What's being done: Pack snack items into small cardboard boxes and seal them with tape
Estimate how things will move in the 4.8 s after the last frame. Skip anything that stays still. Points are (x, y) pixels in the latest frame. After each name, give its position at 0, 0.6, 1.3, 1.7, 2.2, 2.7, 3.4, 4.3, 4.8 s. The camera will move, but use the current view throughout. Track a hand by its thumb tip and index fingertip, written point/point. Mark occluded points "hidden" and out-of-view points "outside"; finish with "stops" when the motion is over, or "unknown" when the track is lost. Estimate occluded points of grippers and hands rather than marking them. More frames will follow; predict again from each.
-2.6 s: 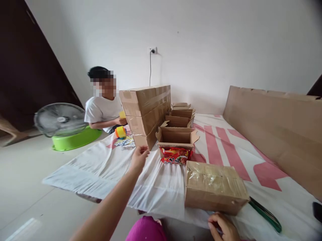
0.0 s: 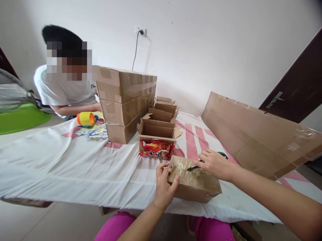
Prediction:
green utility knife: (207, 161) (216, 165) (231, 185) (235, 196) stops
left hand: (175, 175)/(173, 174) (176, 175)/(174, 174) (177, 176)/(175, 177) (177, 176)/(176, 173) (176, 176)/(176, 170) (177, 192)/(180, 189) (175, 185)/(181, 183) (176, 184)/(182, 171) (177, 185)/(183, 172)
right hand: (200, 164)/(193, 162) (210, 166)/(202, 165) (227, 185)/(223, 177) (225, 171)/(224, 163) (205, 177)/(198, 177) (214, 158)/(213, 158) (196, 164)/(188, 165) (212, 165)/(211, 170) (220, 163)/(223, 165)

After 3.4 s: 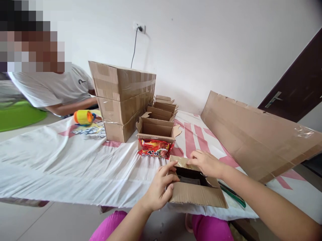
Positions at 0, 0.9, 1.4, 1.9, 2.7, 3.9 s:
left hand: (174, 184)/(180, 182) (175, 183)/(181, 170) (176, 184)/(182, 171) (176, 184)/(182, 169) (176, 184)/(183, 167) (177, 184)/(183, 174)
right hand: (195, 163)/(187, 164) (211, 163)/(210, 169) (219, 162)/(222, 163) (216, 169)/(225, 170) (208, 169)/(208, 169) (226, 165)/(229, 165)

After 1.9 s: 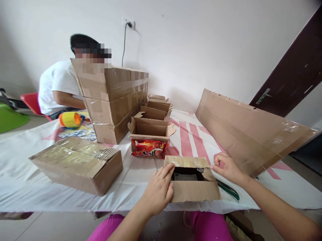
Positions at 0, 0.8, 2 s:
right hand: (211, 165)/(219, 167) (203, 166)/(202, 167) (220, 162)/(222, 161)

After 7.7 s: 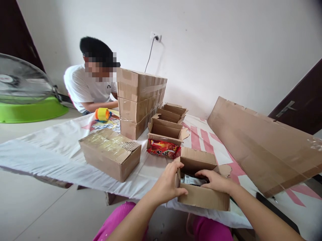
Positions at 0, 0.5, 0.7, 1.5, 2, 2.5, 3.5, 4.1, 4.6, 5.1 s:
small taped cardboard box: (203, 181) (198, 175) (192, 176) (168, 174) (174, 165) (177, 167) (165, 161) (164, 147) (162, 138) (163, 129)
green and white drink carton: (194, 181) (192, 179) (197, 167) (229, 181) (247, 157) (230, 140) (185, 200) (180, 194) stops
small open cardboard box: (166, 132) (166, 132) (166, 132) (166, 132) (166, 132) (166, 132) (166, 132) (170, 124) (169, 118) (170, 114)
left hand: (185, 192)/(184, 166) (179, 193)/(185, 165) (166, 184)/(174, 158) (151, 166)/(159, 158) (163, 158)/(168, 157) (221, 133)/(216, 135) (169, 180)/(165, 174) (165, 155)/(161, 157) (164, 144)/(162, 145) unknown
right hand: (202, 188)/(194, 176) (202, 181)/(193, 172) (204, 175)/(196, 159) (232, 184)/(227, 176) (252, 156)/(245, 156) (235, 137)/(232, 139) (183, 184)/(179, 169) (183, 181)/(179, 175) (182, 181)/(178, 177) (183, 181)/(179, 178)

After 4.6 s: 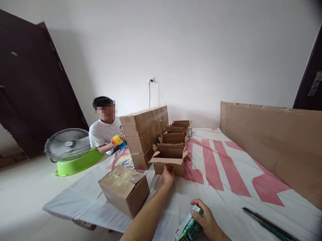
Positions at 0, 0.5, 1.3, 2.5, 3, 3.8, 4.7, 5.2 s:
small taped cardboard box: (169, 161) (168, 152) stops
small taped cardboard box with torn corrugated patch: (124, 189) (124, 189) (124, 189) (124, 189) (124, 189) (124, 189) (177, 192) (201, 193)
green and white drink carton: (190, 226) (189, 229) (172, 173) (171, 169) (171, 167) (160, 166) stops
right hand: (192, 210)/(191, 205) (192, 211)/(190, 206) (195, 205)/(195, 197) (191, 209)/(191, 207) (192, 209)/(191, 210) (191, 209)/(191, 211) (191, 208)/(190, 208) (231, 196)/(220, 191)

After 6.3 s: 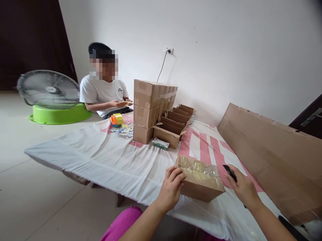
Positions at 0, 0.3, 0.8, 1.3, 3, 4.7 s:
green utility knife: (231, 174) (206, 167) (203, 167) (227, 170) hidden (243, 204)
left hand: (181, 182)/(187, 177) (180, 182)/(187, 176) (180, 182)/(186, 176) (181, 182)/(187, 176) (174, 177)/(175, 168) (187, 191)/(187, 187)
right hand: (225, 176)/(225, 168) (189, 166)/(189, 166) (185, 169)/(185, 167) (205, 174)/(201, 173) unknown

